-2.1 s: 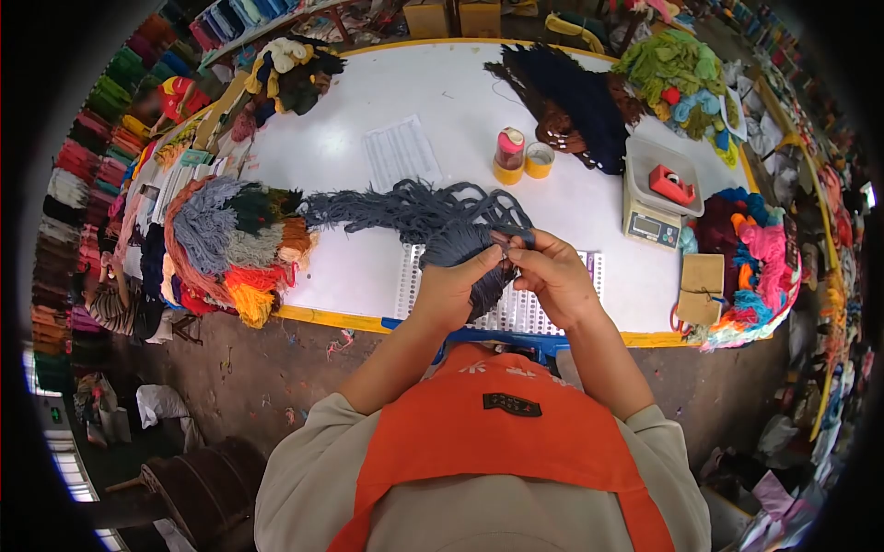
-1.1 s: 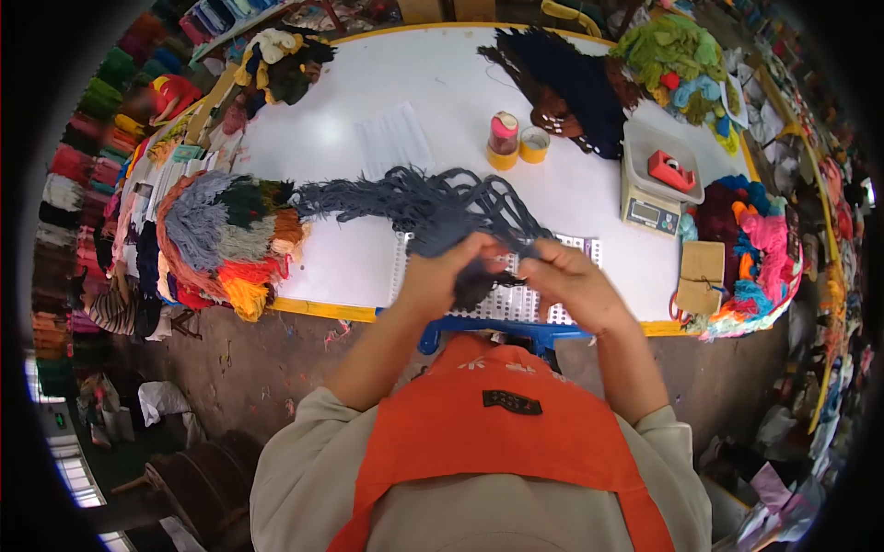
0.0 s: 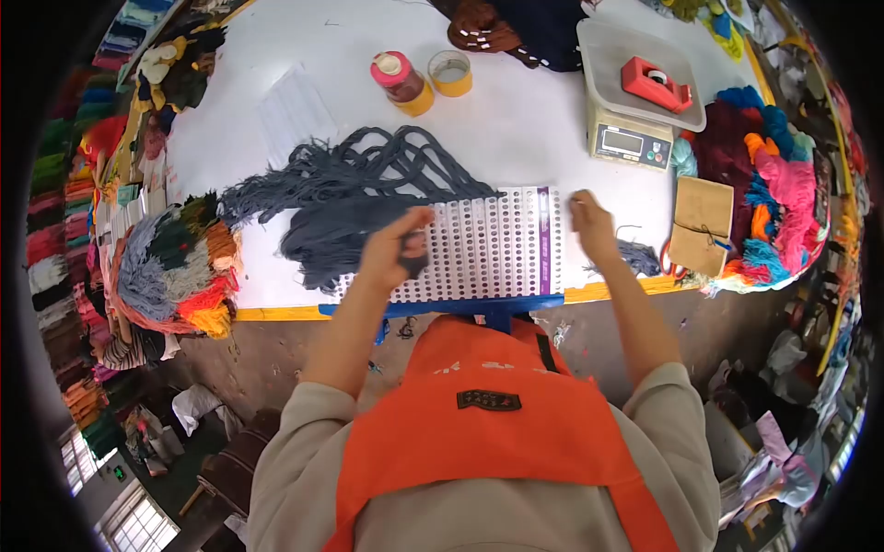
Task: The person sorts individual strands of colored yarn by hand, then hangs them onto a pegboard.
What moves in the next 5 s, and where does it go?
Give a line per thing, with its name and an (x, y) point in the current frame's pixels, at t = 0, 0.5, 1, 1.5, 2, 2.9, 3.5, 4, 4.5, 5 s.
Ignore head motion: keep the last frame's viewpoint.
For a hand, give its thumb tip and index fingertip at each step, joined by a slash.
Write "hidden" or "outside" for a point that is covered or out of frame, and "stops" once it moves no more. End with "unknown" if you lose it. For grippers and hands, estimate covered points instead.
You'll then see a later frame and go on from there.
blue-gray yarn bundle: (345, 237) (405, 211) (414, 205) (415, 201) (421, 205) (414, 203) (404, 194) (352, 239) (307, 331) (288, 365)
small bunch of blue-gray yarn strands: (633, 255) (616, 238) (618, 233) (616, 230) (612, 228) (519, 195) (473, 176) hidden hidden hidden
left hand: (411, 212)/(423, 211) (510, 199)/(509, 196) (512, 195)/(514, 194) (503, 188)/(500, 189) (519, 200)/(520, 197) (513, 193)/(504, 192) (391, 156)/(404, 155) (380, 215)/(418, 190) (350, 325)/(377, 302) (305, 364)/(343, 329)
right hand: (578, 202)/(575, 203) (531, 192)/(529, 191) (529, 190)/(527, 188) (529, 191)/(526, 190) (525, 203)/(520, 187) (521, 195)/(522, 187) (526, 187)/(525, 193) (467, 217)/(466, 205) (374, 323)/(376, 315) (343, 361)/(341, 351)

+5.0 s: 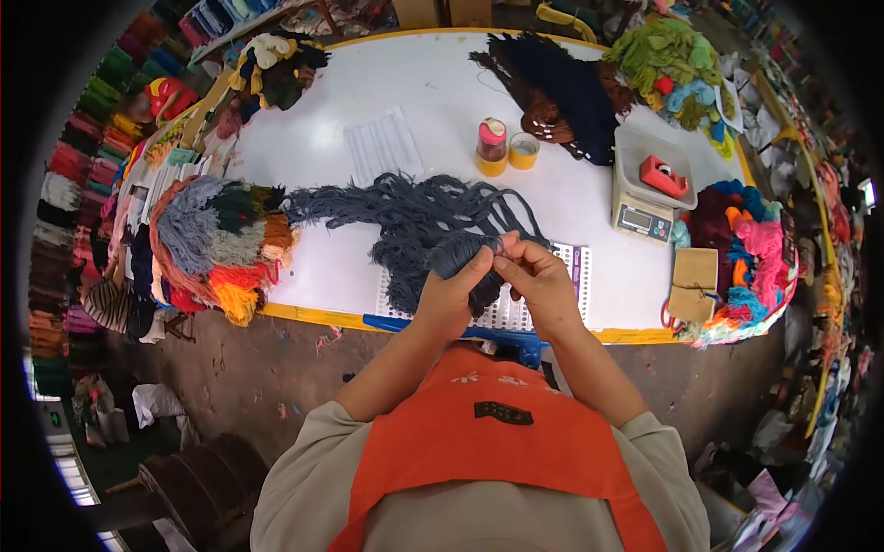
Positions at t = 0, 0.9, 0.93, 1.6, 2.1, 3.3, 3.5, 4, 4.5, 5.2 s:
blue-gray yarn bundle: (445, 262) (441, 266) (442, 266) (449, 258) (449, 257) (457, 263) (458, 262) (454, 261) (457, 258) (463, 263)
left hand: (482, 247)/(508, 237) (482, 251)/(505, 241) (481, 251)/(504, 241) (486, 243)/(506, 232) (486, 241)/(507, 232) (495, 246)/(519, 237) (507, 255)/(520, 244) (504, 254)/(514, 245) (497, 245)/(513, 238) (513, 253)/(524, 244)
right hand: (501, 260)/(498, 255) (507, 262)/(506, 258) (508, 262)/(506, 259) (509, 263)/(507, 255) (510, 261)/(507, 253) (519, 265)/(517, 257) (525, 263)/(525, 257) stops

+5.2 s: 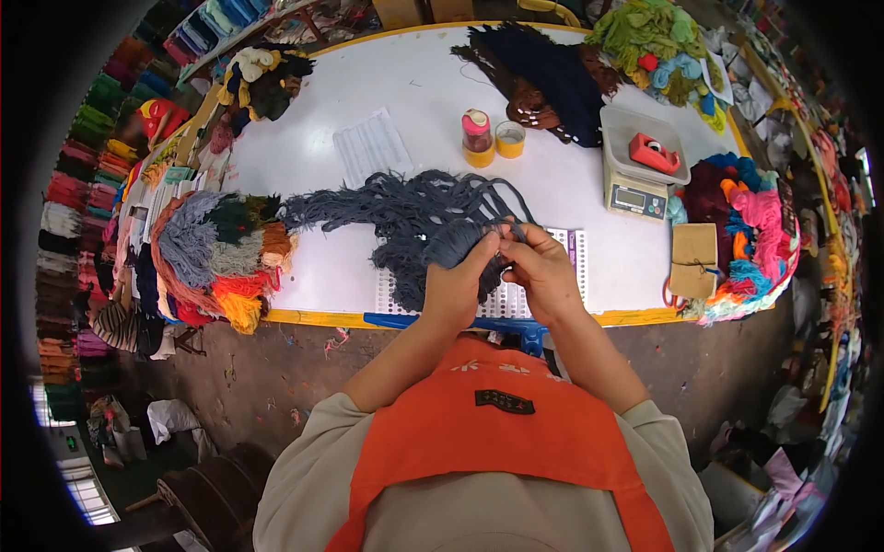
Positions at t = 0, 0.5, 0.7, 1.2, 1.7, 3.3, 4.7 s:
blue-gray yarn bundle: (442, 251) (443, 253) (442, 251) (436, 251) (434, 250) (442, 234) (489, 231)
small bunch of blue-gray yarn strands: (515, 232) (515, 232) (514, 233) (509, 234) (510, 229) (632, 296) (634, 261)
left hand: (490, 237)/(501, 228) (470, 227)/(501, 223) (478, 235)/(500, 226) (487, 246)/(494, 232) (470, 234)/(487, 228) (420, 202)/(428, 198) (559, 233)/(558, 234)
right hand: (505, 241)/(502, 235) (512, 244)/(509, 242) (503, 251)/(500, 245) (502, 243)/(497, 241) (506, 240)/(502, 236) (673, 254)/(671, 254) (572, 229)/(572, 222)

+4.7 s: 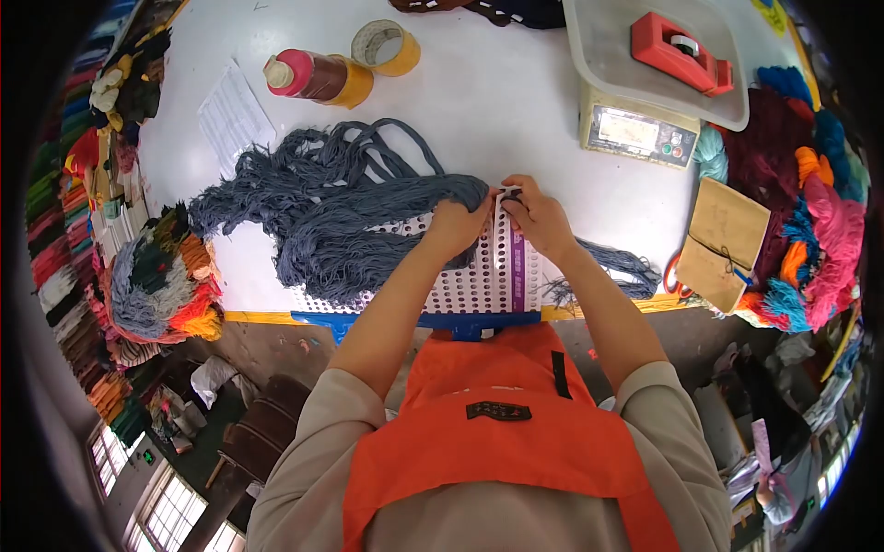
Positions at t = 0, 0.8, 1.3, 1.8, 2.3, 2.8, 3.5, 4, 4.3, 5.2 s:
blue-gray yarn bundle: (366, 232) (368, 231) (369, 233) (366, 233) (318, 234) (351, 276) (317, 433) (486, 500) (490, 490) (545, 473)
small bunch of blue-gray yarn strands: (613, 268) (610, 265) (607, 266) (498, 213) (375, 197) hidden hidden hidden hidden hidden
left hand: (488, 205)/(491, 200) (470, 194)/(469, 199) (483, 227)/(490, 221) (448, 211)/(454, 220) (235, 198)/(252, 198) (341, 417)/(383, 421) outside outside/(482, 543) (470, 544)/(476, 535) (567, 530)/(572, 526)
right hand: (508, 203)/(510, 186) (509, 205)/(509, 200) (507, 202)/(507, 195) (504, 199)/(507, 196) (505, 198)/(505, 202) (382, 358)/(366, 310) (443, 496)/(456, 494) outside outside/(490, 549) (519, 512)/(528, 506)

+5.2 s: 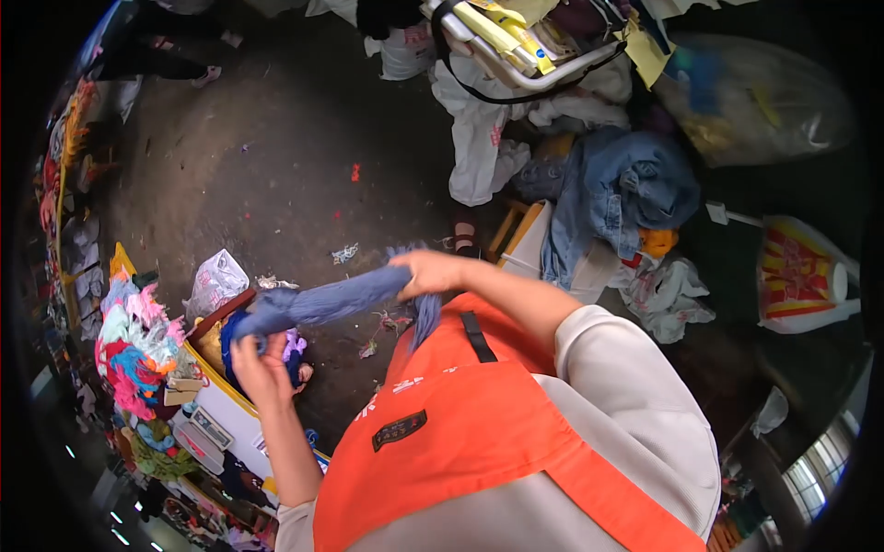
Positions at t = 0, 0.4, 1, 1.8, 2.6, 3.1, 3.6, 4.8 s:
blue-gray yarn bundle: (338, 299) (490, 175) (548, 174) (548, 174) (548, 174) (548, 174) (548, 174) hidden
left hand: (252, 332)/(251, 318) (467, 184)/(466, 185) (468, 212)/(463, 207) (429, 298)/(431, 297) (425, 324)/(428, 323) (430, 331)/(432, 329) (426, 373)/(428, 370) (358, 538)/(355, 532)
right hand: (404, 299)/(393, 280) (546, 140)/(538, 124) (582, 149)/(584, 144) (562, 115)/(560, 105) (575, 141)/(565, 133) (582, 144)/(569, 129) (575, 166)/(572, 141) (401, 264)/(400, 260)

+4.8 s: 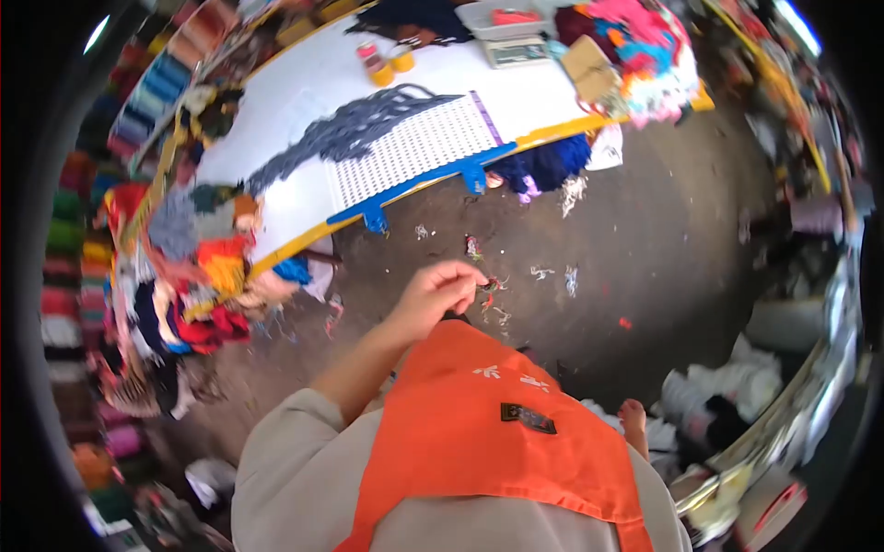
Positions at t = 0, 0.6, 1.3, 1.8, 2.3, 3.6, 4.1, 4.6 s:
salmon-pink yarn skein: (155, 255) (155, 255) (155, 255) (155, 255) (155, 255) (155, 255) (147, 213) (140, 209)
left hand: (464, 291)/(477, 292) (107, 162)/(105, 152) (337, 150)/(343, 144) (330, 116)/(330, 112) (299, 124)/(294, 121) (158, 206)/(151, 201) (149, 204)/(141, 207) (117, 233)/(116, 229)
right hand: (621, 405)/(620, 403) (489, 259)/(493, 257) (383, 144)/(387, 143) (368, 111)/(369, 105) (353, 134)/(349, 119) (358, 180)/(356, 172) (391, 201)/(396, 196) (364, 182)/(366, 174)

